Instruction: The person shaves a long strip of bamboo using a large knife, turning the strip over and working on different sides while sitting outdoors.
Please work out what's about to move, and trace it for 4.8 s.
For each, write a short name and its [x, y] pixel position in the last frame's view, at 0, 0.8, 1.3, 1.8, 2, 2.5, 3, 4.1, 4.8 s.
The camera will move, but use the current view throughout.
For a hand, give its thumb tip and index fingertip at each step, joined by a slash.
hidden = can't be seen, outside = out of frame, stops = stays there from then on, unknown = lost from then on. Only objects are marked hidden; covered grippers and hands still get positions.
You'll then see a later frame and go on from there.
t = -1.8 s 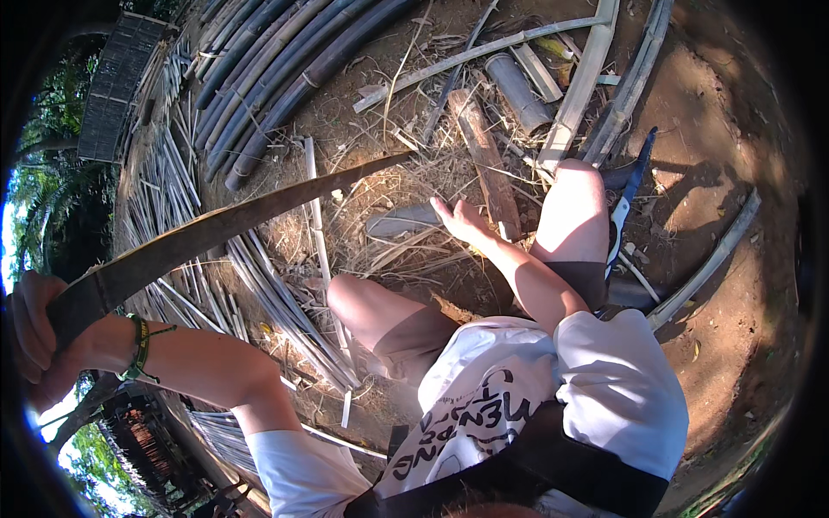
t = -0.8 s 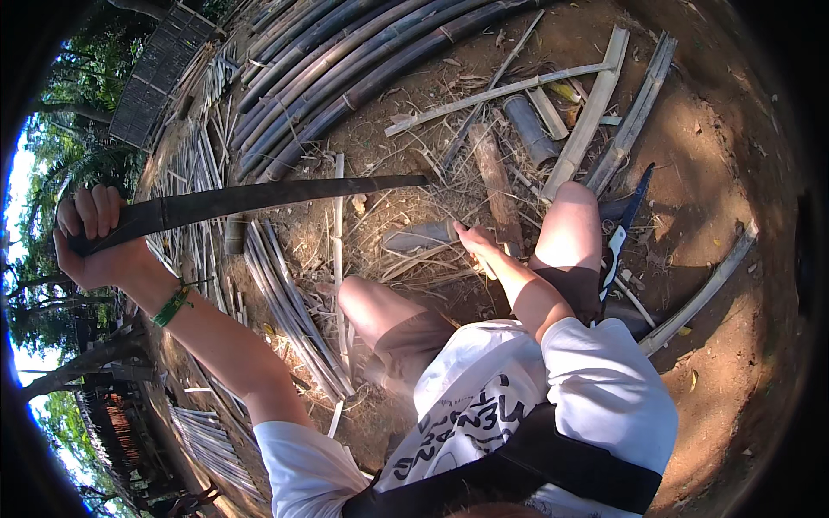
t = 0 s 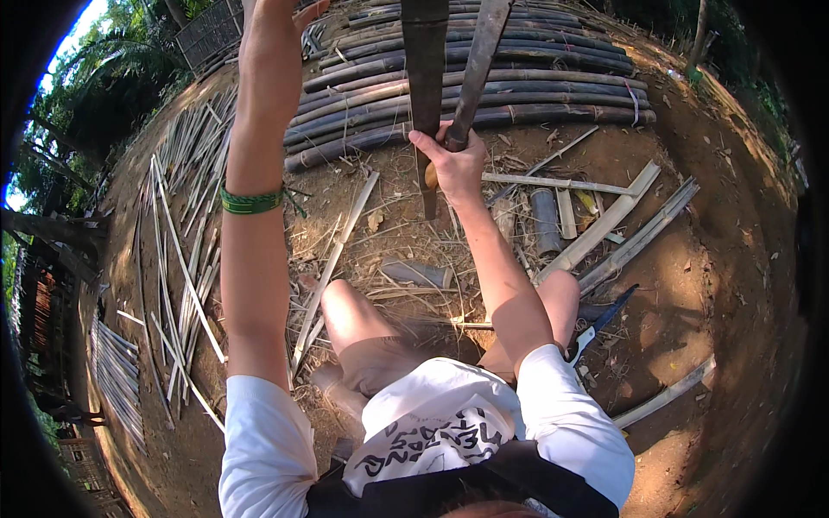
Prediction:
long dark-skinned bamboo strip: [425, 71] [419, 135] [283, 159] [341, 162] [361, 173] [371, 168] [369, 168] [358, 181] [359, 171]
large knife with wooden handle: [475, 71] [552, 124] [477, 252] [394, 217] [347, 202] [390, 225] [421, 238] [408, 227] [436, 256]
left hand: outside [260, 186]/[292, 181] [159, 138]/[173, 146] [253, 110]/[290, 124] [248, 121]/[294, 136] [274, 106]/[300, 130] [267, 105]/[297, 126] [244, 149]/[275, 152] [262, 103]/[288, 130]
right hand: [417, 135]/[437, 140] [514, 102]/[505, 115] [455, 273]/[459, 287] [407, 267]/[415, 283] [392, 270]/[403, 286] [417, 272]/[425, 286] [437, 275]/[442, 294] [432, 270]/[444, 286] [441, 275]/[445, 301]

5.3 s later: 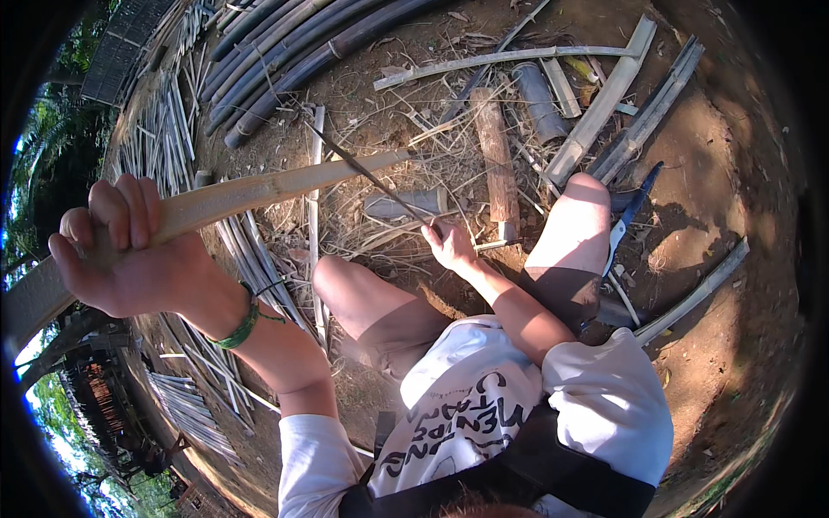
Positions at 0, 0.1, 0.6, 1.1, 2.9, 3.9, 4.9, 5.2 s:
long dark-skinned bamboo strip: [220, 199] [213, 194] [222, 174] [248, 129] [260, 129] [235, 173] [217, 178] [230, 192]
large knife with wooden handle: [382, 185] [431, 183] [426, 183] [337, 160] [335, 154] [336, 171] [403, 194] [343, 182]
left hand: [55, 239]/[94, 236] [55, 240]/[92, 235] [45, 208]/[84, 200] unknown
right hand: [427, 223]/[441, 231] [434, 209]/[449, 227] [435, 204]/[448, 229] [379, 211]/[387, 226] [358, 200]/[368, 222] [362, 226]/[371, 241] [404, 221]/[413, 242] [364, 222]/[376, 239]

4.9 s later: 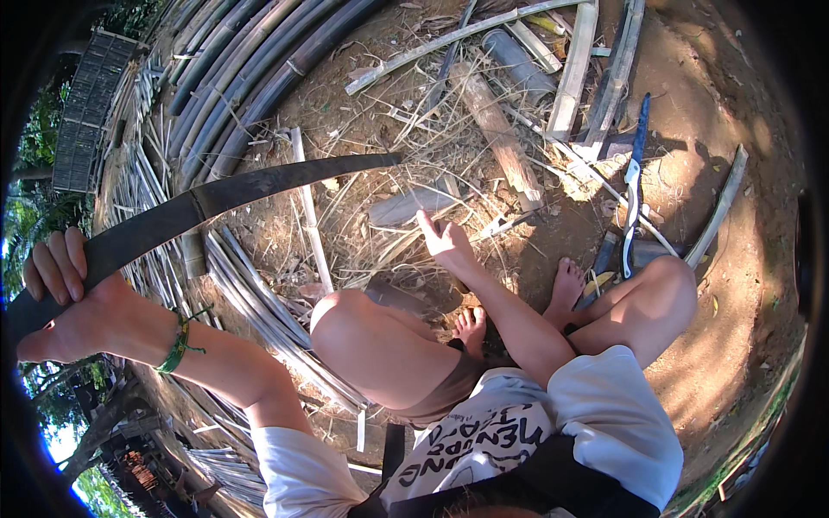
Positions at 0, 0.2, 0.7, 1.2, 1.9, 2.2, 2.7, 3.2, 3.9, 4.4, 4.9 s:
long dark-skinned bamboo strip: [197, 205] [215, 216] [211, 225] [204, 226] [201, 233] [202, 230] [203, 228] [225, 237] [242, 261] [242, 262] [247, 273]
large knife with wooden handle: [411, 192] [344, 191] [379, 203] [405, 200] [365, 212] [399, 204] [398, 196] [375, 210] [422, 185] [441, 180] [446, 185]
right hand: [420, 219]/[435, 241] [379, 228]/[396, 245] [405, 229]/[415, 246] [418, 229]/[425, 251] [400, 244]/[410, 259] [416, 241]/[423, 258] [416, 240]/[428, 252] [405, 240]/[418, 253] [462, 218]/[455, 204] [469, 215]/[460, 199] [468, 208]/[484, 206]

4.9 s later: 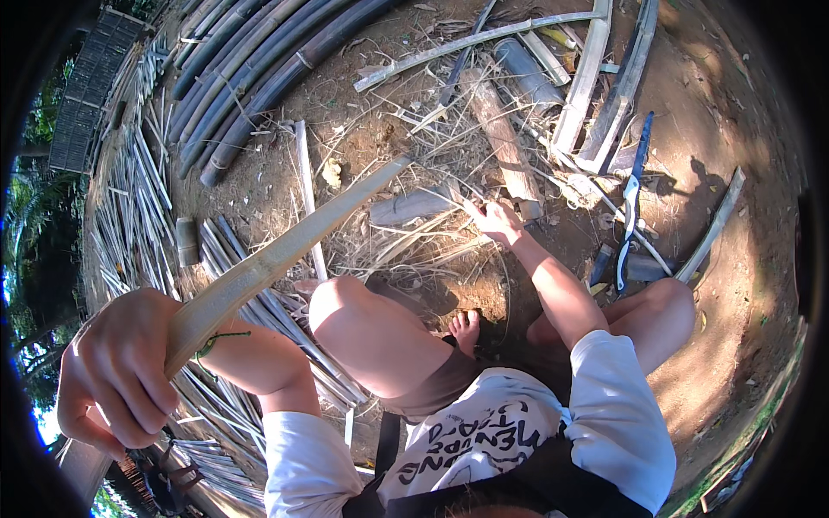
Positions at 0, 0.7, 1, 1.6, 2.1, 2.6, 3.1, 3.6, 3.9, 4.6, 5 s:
long dark-skinned bamboo strip: [259, 269] [139, 223] [170, 199] [198, 184] [68, 244] [114, 277] [118, 311] [133, 303] [133, 284] [131, 297] [130, 292]
large knife with wooden handle: [447, 188] [435, 169] [386, 136] [422, 141] [406, 103] [312, 153] [346, 148] [295, 185] [317, 170] [347, 164] [345, 175]
left hand: [119, 443]/[122, 441] [34, 291]/[46, 255] [31, 339]/[42, 310] [91, 257]/[74, 221] unknown
right hand: [469, 211]/[484, 211] [452, 194]/[474, 206] [403, 195]/[426, 212] [439, 207]/[455, 226] [423, 208]/[436, 221] [365, 227]/[385, 237] [371, 217]/[398, 225] [369, 255]/[387, 257] [369, 241]/[386, 257] [382, 239]/[396, 253] [374, 251]/[387, 258]

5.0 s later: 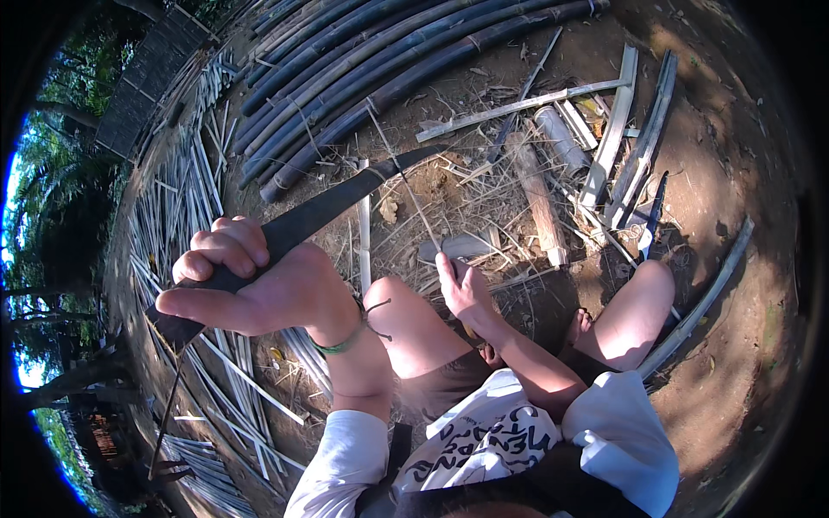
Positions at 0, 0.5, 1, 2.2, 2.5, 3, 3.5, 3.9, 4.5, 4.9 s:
long dark-skinned bamboo strip: [304, 220] [296, 218] [336, 225] [377, 266] [383, 268] [375, 277] [392, 271] [354, 271] [409, 276] [416, 268]
large knife with wooden handle: [417, 205] [400, 203] [411, 205] [453, 119] [449, 141] [483, 129] [438, 157] [501, 111] [372, 147] [380, 143]
left hand: [163, 320]/[209, 267] [161, 323]/[207, 268] [226, 392]/[248, 302] [311, 416]/[331, 382] [329, 422]/[344, 395] [321, 424]/[337, 399] [331, 418]/[356, 405] [310, 416]/[320, 386] [356, 436]/[387, 412] [355, 433]/[392, 408]
right hand: [433, 267]/[441, 277] [442, 266]/[450, 278] [465, 253]/[482, 264] [447, 185]/[453, 192] [450, 198]/[457, 213] [463, 187]/[464, 199] [437, 209]/[440, 222] [461, 179]/[464, 190] [431, 213]/[443, 205] [433, 210]/[445, 199]

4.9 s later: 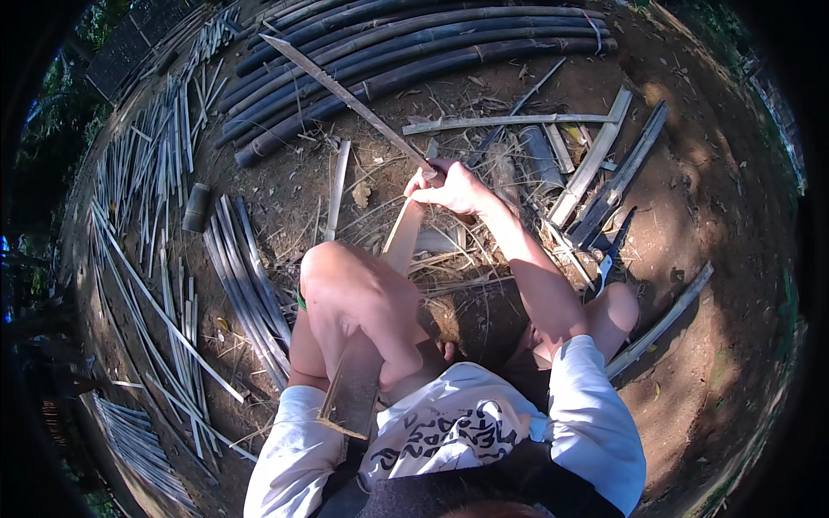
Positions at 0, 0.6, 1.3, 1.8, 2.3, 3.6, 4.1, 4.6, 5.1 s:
long dark-skinned bamboo strip: [399, 243] [383, 242] [438, 83] [451, 45] [527, 50] [569, 124] [252, 150] [251, 342] [234, 347]
large knife with wooden handle: [376, 122] [466, 90] [518, 37] [527, 28] [558, 68] [605, 118] [649, 127] [577, 142] [537, 146]
left hand: [332, 403]/[372, 378] [328, 384]/[368, 373] [459, 116]/[426, 28] outside [430, 38]/outside [500, 149]/[481, 104] [244, 143]/[240, 153] [245, 376]/[245, 358] [238, 382]/[234, 362]
right hand: [414, 197]/[427, 188] [459, 136]/[466, 138] [434, 119]/[450, 115] [446, 79]/[468, 81] [509, 72]/[521, 80] [569, 133]/[548, 116] [620, 142]/[615, 145] [564, 164]/[563, 166] [534, 172]/[538, 174]

